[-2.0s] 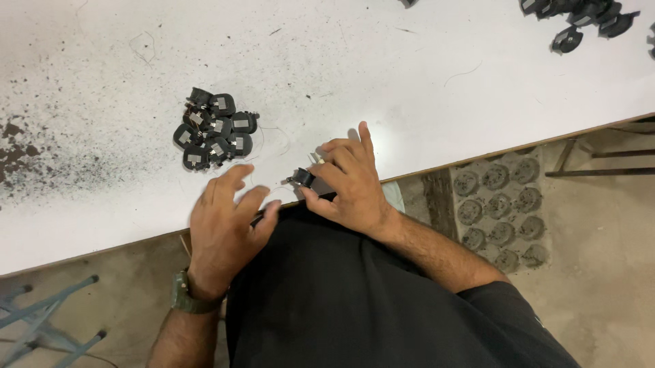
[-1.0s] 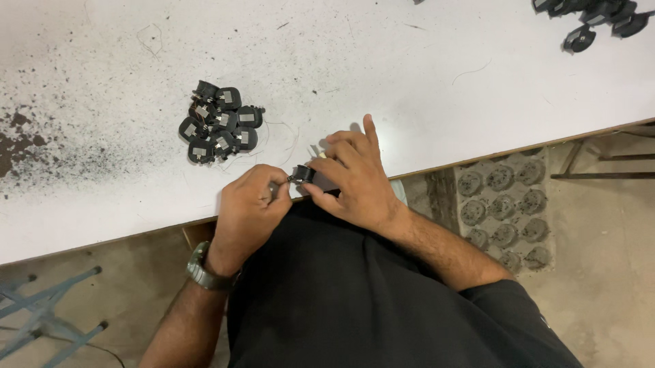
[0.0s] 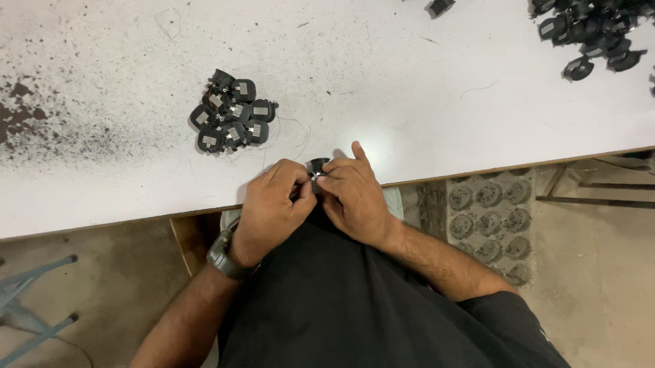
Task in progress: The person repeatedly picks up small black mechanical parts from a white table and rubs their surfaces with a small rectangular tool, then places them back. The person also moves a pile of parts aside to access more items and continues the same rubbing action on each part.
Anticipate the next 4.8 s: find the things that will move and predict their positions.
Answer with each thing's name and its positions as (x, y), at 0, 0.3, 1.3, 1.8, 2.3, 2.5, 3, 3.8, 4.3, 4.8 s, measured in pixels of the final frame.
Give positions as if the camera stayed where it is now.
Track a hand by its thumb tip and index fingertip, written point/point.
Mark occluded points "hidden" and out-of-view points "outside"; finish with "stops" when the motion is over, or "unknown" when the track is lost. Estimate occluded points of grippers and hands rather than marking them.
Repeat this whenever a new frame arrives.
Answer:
small rectangular tool with cream tip: hidden hidden (323, 169) (317, 148) (318, 159) (320, 158) (322, 193) (321, 196) (330, 183) (340, 170)
small black mechanical part: (318, 168) (402, 54) stops
small black mechanical part: (257, 132) (258, 130) (309, 159) (300, 166) (302, 169) (300, 170) (304, 170) (304, 170) (304, 172) (311, 168)
left hand: (305, 179)/(299, 177) (263, 143)/(246, 123) (290, 177)/(292, 162) (304, 184)/(293, 157) (290, 182)/(289, 174) (287, 196)/(278, 186) (294, 186)/(288, 176) (293, 185)/(290, 180) (294, 186)/(294, 181) (286, 178)/(279, 168)
right hand: (324, 182)/(320, 178) (349, 150)/(339, 143) (306, 180)/(310, 173) (303, 181)/(308, 156) (300, 186)/(314, 167) (302, 188)/(314, 166) (314, 196)/(314, 185) (312, 194)/(312, 189) (311, 194)/(311, 192) (324, 181)/(321, 172)

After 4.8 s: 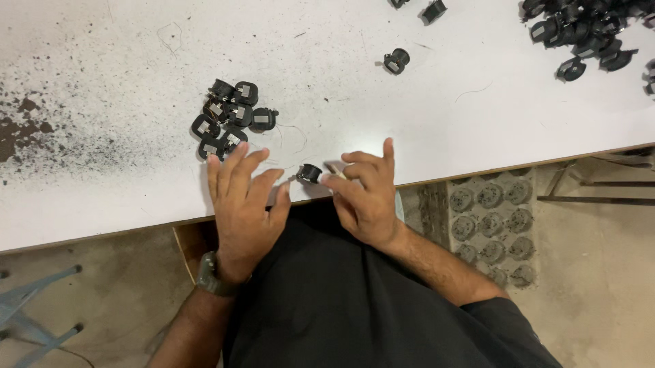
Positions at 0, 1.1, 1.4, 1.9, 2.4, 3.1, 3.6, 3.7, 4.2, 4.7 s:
small rectangular tool with cream tip: (340, 175) (327, 170) (328, 171) (324, 173) (338, 188) (334, 210) (358, 155) (344, 159) (327, 159) (327, 165)
small black mechanical part: (310, 174) (308, 179) (311, 178) (311, 182) (313, 181) (313, 184) (389, 76) stops
small black mechanical part: (234, 140) (234, 140) (234, 140) (234, 140) (234, 140) (234, 140) (234, 140) (234, 139) (307, 179) (314, 179)
small black mechanical part: (205, 127) (205, 127) (205, 127) (205, 127) (205, 127) (205, 127) (205, 127) (182, 101) (157, 76) (157, 76)
small black mechanical part: (211, 148) (211, 148) (211, 148) (211, 148) (211, 148) (211, 148) (207, 141) (190, 123) (166, 108) (166, 108)
left hand: (286, 184)/(280, 174) (297, 193)/(291, 170) (286, 187)/(284, 181) (291, 187)/(291, 182) (294, 188)/(289, 189) (305, 194)/(300, 191) (243, 154)/(215, 152) (249, 146)/(217, 142) (301, 191)/(306, 164) (298, 191)/(302, 181)
right hand: (324, 186)/(321, 177) (307, 193)/(314, 175) (307, 193)/(315, 177) (307, 198)/(315, 181) (324, 202)/(325, 194) (321, 205)/(322, 199) (359, 156)/(356, 149) (347, 167)/(342, 162) (317, 194)/(316, 167) (310, 194)/(318, 173)

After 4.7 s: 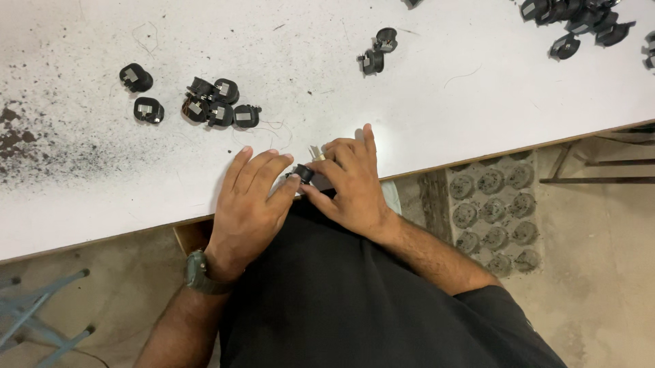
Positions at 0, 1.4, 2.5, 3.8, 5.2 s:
small rectangular tool with cream tip: (320, 159) (321, 198) (317, 160) (324, 202) (265, 239)
small black mechanical part: (303, 175) (301, 176) (299, 173) (306, 179) (353, 95)
small black mechanical part: (246, 116) (246, 116) (246, 116) (246, 116) (167, 168)
left hand: (291, 187)/(294, 177) (291, 188)/(289, 184) (286, 176)/(284, 167) (296, 186)/(290, 185) (181, 180)/(169, 151)
right hand: (305, 189)/(311, 168) (314, 197)/(313, 191) (303, 188)/(306, 164) (313, 199)/(312, 192) (270, 245)/(257, 241)

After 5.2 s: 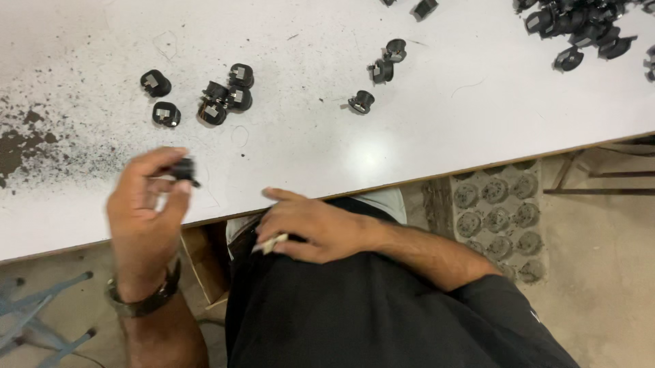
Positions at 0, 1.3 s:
small rectangular tool with cream tip: (272, 242) (334, 187)
small black mechanical part: (182, 170) (309, 165)
left hand: (192, 183)/(182, 154) (301, 181)/(310, 154)
right hand: (276, 249)/(264, 244) (326, 195)/(327, 189)

